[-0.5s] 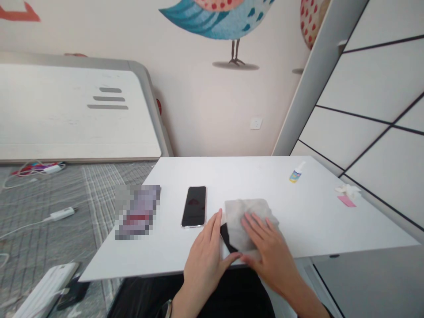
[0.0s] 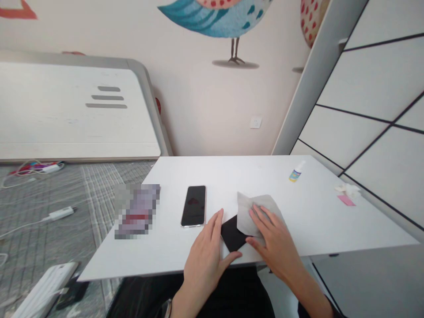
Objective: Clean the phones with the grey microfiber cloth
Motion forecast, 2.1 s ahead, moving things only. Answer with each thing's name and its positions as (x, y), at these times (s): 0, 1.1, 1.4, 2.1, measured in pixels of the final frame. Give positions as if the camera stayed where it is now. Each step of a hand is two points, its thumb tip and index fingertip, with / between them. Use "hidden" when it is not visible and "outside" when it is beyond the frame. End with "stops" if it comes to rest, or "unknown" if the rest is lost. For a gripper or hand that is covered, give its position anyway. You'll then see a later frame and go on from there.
right hand: (238, 248)/(244, 215) (241, 249)/(247, 218) (239, 244)/(242, 217) (246, 237)/(241, 216)

